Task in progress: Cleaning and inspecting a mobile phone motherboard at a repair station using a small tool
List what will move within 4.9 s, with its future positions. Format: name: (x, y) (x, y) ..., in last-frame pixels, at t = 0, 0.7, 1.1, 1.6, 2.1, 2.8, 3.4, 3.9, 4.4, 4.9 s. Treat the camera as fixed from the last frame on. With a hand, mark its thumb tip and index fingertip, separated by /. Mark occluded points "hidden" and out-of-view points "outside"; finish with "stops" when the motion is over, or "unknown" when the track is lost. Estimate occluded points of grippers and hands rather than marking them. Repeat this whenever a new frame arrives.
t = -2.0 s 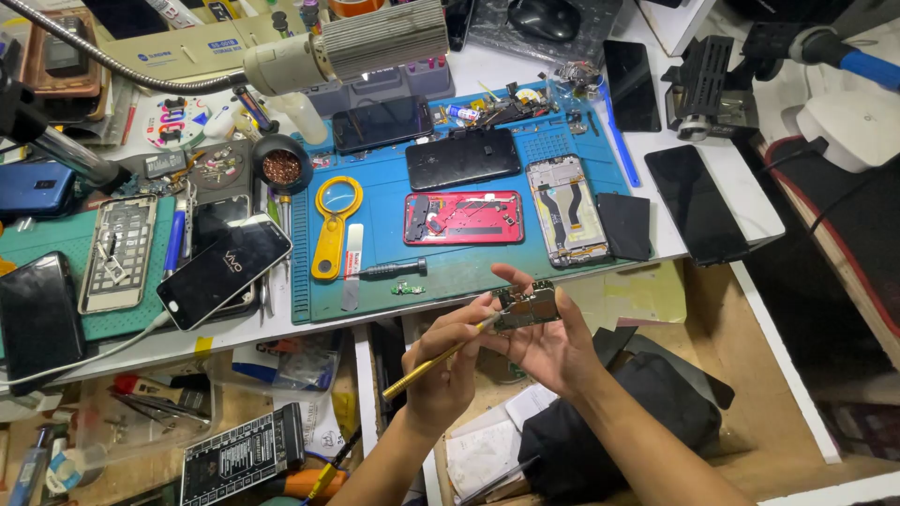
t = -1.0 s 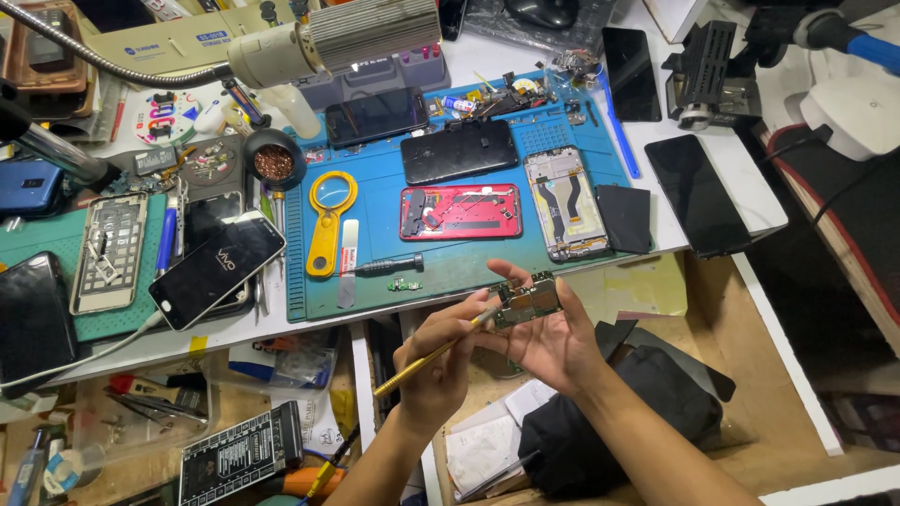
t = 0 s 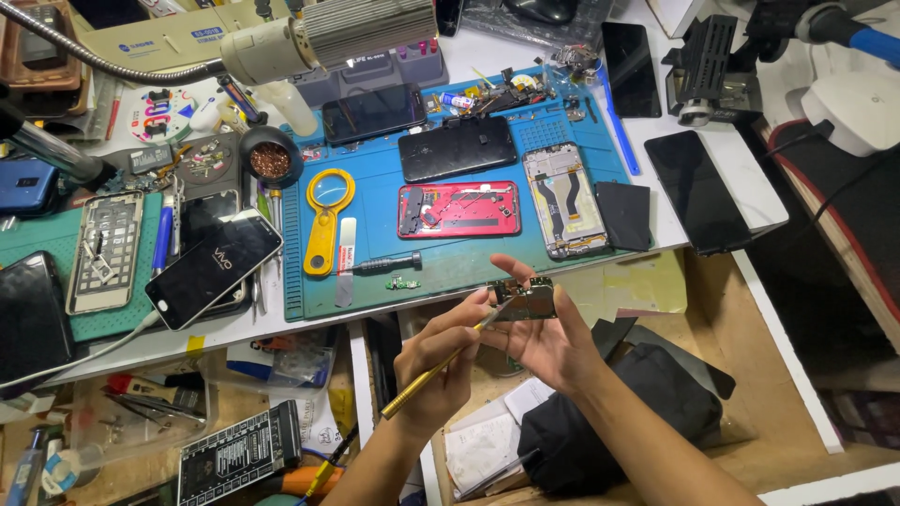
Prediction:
gold-handled precision knife: (442, 364) (427, 349) (429, 350) (425, 334) (429, 331) (425, 320) stops
left hand: (472, 344)/(473, 335) (462, 337)/(463, 328) (464, 336)/(465, 327) (461, 329)/(462, 320) (462, 327)/(465, 318) (455, 318)/(457, 311) (447, 315)/(451, 315) stops

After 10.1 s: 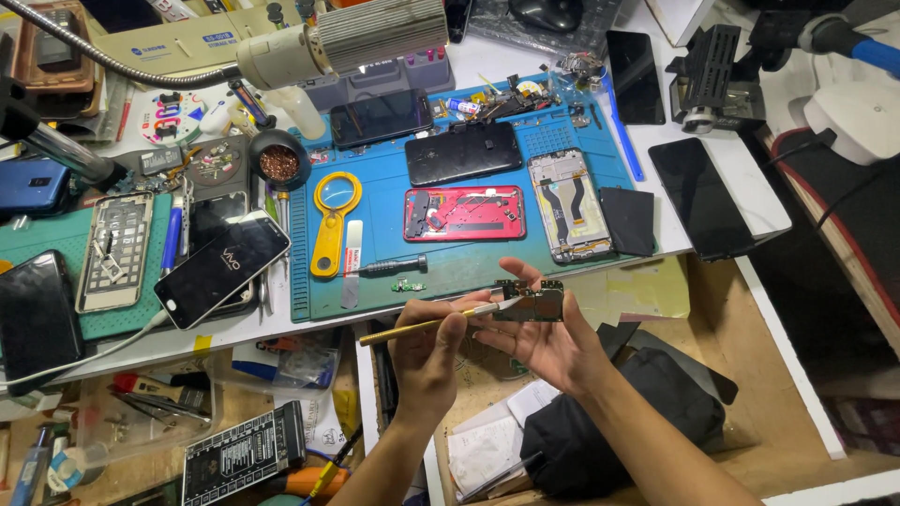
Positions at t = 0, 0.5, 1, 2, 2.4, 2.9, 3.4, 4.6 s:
phone motherboard: (530, 302) (527, 300) (524, 301) (527, 301) (527, 299) (526, 294) (548, 289) (559, 294)
gold-handled precision knife: (433, 323) (433, 324) (434, 319) (428, 321) (427, 322) (433, 319) (335, 304) (295, 269)
left hand: (460, 319)/(460, 314) (461, 317)/(459, 317) (460, 316)/(460, 314) (457, 316)/(458, 315) (456, 316)/(457, 315) (462, 317)/(460, 312) (361, 294)/(387, 301) (303, 285)/(301, 278)
right hand: (568, 292)/(504, 263) (565, 291)/(504, 262) (563, 290)/(502, 264) (568, 289)/(502, 262) (564, 297)/(505, 262) (565, 283)/(502, 260) (594, 269)/(515, 255) (608, 282)/(525, 263)

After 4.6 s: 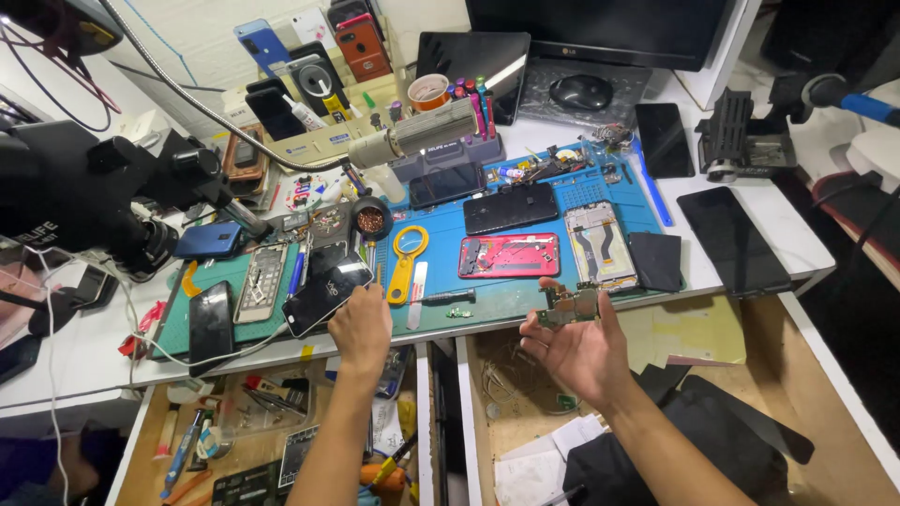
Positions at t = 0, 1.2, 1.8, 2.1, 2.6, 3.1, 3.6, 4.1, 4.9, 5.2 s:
phone motherboard: (571, 305) (541, 311) (538, 310) (538, 309) (536, 309) (540, 307) (543, 307) (547, 312) (542, 319) (543, 320)
left hand: (382, 304)/(381, 298) (531, 306)/(531, 305) (527, 306)/(531, 302) (531, 309)/(530, 301) (529, 307)/(530, 301) (531, 304)/(534, 302) (528, 305)/(533, 300) (527, 310)/(528, 304) (522, 307)/(516, 290) (528, 302)/(522, 279)
right hand: (609, 294)/(544, 281) (561, 325)/(551, 277) (549, 333)/(561, 269) (551, 333)/(562, 268) (547, 335)/(564, 267) (547, 331)/(570, 262) (551, 327)/(567, 265) (581, 316)/(545, 275) (584, 309)/(529, 279) (584, 312)/(529, 280)

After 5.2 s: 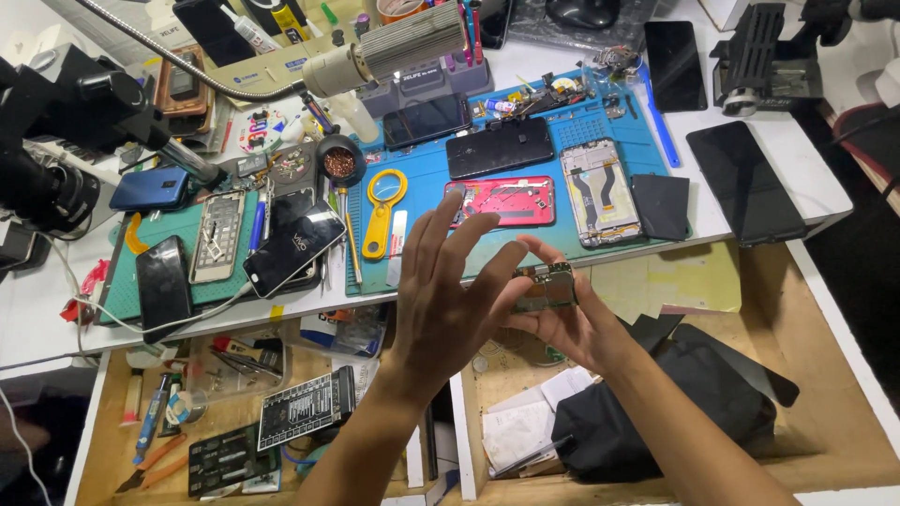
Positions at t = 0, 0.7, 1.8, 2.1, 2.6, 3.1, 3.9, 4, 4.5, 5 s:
phone motherboard: (544, 288) (541, 292) (540, 292) (537, 294) (541, 291) (543, 283) (518, 291) (523, 297) (525, 342) (536, 356)
left hand: (528, 269)/(523, 244) (528, 284)/(519, 246) (522, 279)/(526, 255) (518, 276)/(522, 258) (518, 285)/(514, 279) (567, 338)/(490, 253) (538, 330)/(511, 248) (523, 331)/(519, 254) (485, 356)/(534, 310) (491, 366)/(544, 319)
right hand: (591, 278)/(524, 238) (573, 278)/(518, 241) (569, 291)/(522, 244) (567, 294)/(521, 245) (589, 300)/(533, 236) (590, 301)/(540, 230) (580, 298)/(524, 243) (602, 280)/(517, 256) (556, 302)/(505, 315) (571, 313)/(511, 323)

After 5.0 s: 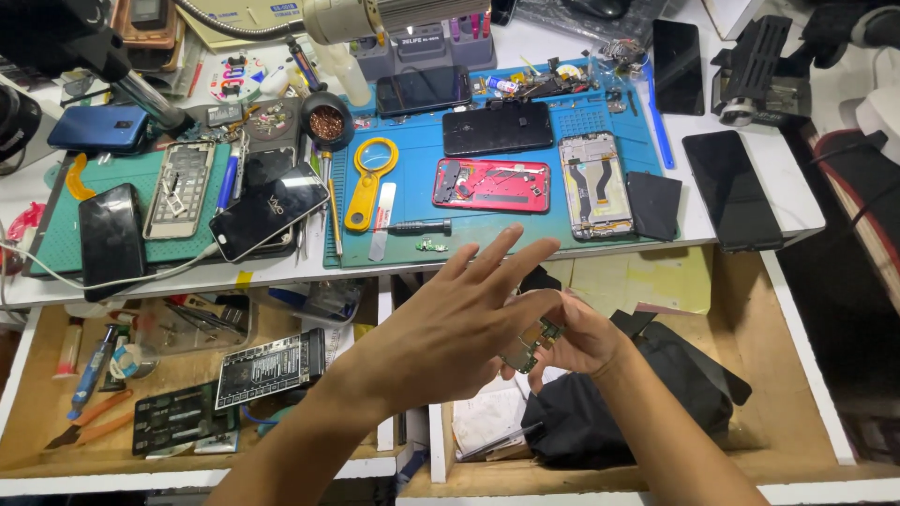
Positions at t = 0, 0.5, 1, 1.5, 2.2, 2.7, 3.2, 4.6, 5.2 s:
phone motherboard: (530, 344) (534, 349) (533, 347) (534, 350) (526, 336) (553, 250) (524, 233) (498, 246) (495, 250)
gold-handled precision knife: (333, 211) (333, 211) (333, 211) (333, 211) (333, 211) (321, 185) (333, 203) (415, 271) (426, 281)
left hand: (487, 352)/(550, 308) (502, 360)/(559, 309) (493, 364)/(564, 308) (510, 373)/(561, 310) (502, 359)/(548, 298) (330, 220)/(335, 207) (327, 238)/(327, 222) (460, 257)/(450, 248) (466, 257)/(454, 259)
right hand: (566, 304)/(502, 309) (572, 316)/(510, 311) (570, 324)/(507, 311) (576, 319)/(507, 311) (571, 309)/(510, 292) (591, 246)/(557, 214) (563, 220)/(527, 200) (527, 226)/(485, 223) (521, 233)/(482, 229)

